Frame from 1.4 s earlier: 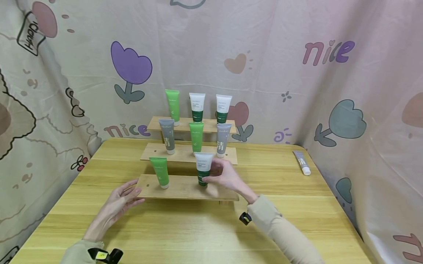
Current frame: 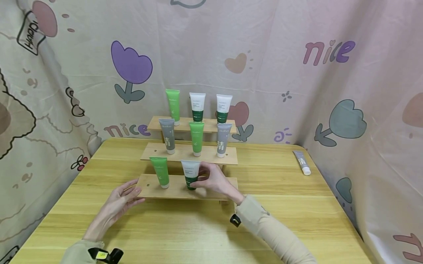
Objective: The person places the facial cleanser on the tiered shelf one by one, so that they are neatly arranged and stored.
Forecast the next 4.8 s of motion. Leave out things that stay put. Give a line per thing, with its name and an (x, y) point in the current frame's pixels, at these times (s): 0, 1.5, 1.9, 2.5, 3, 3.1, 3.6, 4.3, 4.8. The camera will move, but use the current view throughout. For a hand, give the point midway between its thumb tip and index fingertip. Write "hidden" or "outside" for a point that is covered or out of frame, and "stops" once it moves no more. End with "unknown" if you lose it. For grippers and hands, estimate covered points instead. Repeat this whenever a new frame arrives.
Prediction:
right hand: (187, 180) (223, 162) (242, 156) (263, 152) (275, 154) (277, 155) (286, 159) (298, 166) (299, 170)

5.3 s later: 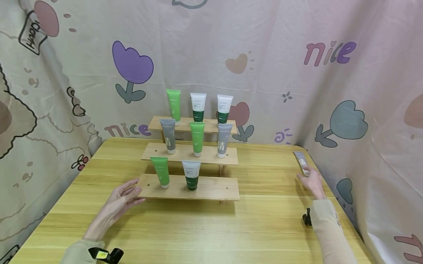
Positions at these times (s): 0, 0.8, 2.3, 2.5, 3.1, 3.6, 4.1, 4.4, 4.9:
gray cleanser tube with white cap: (302, 163) (304, 163) (297, 163) (296, 163) (290, 170) (285, 169) (278, 166) (274, 163) (262, 162)
right hand: (300, 172) (298, 173) (298, 170) (296, 168) (283, 170) (287, 173) (280, 172) (274, 172) (259, 171)

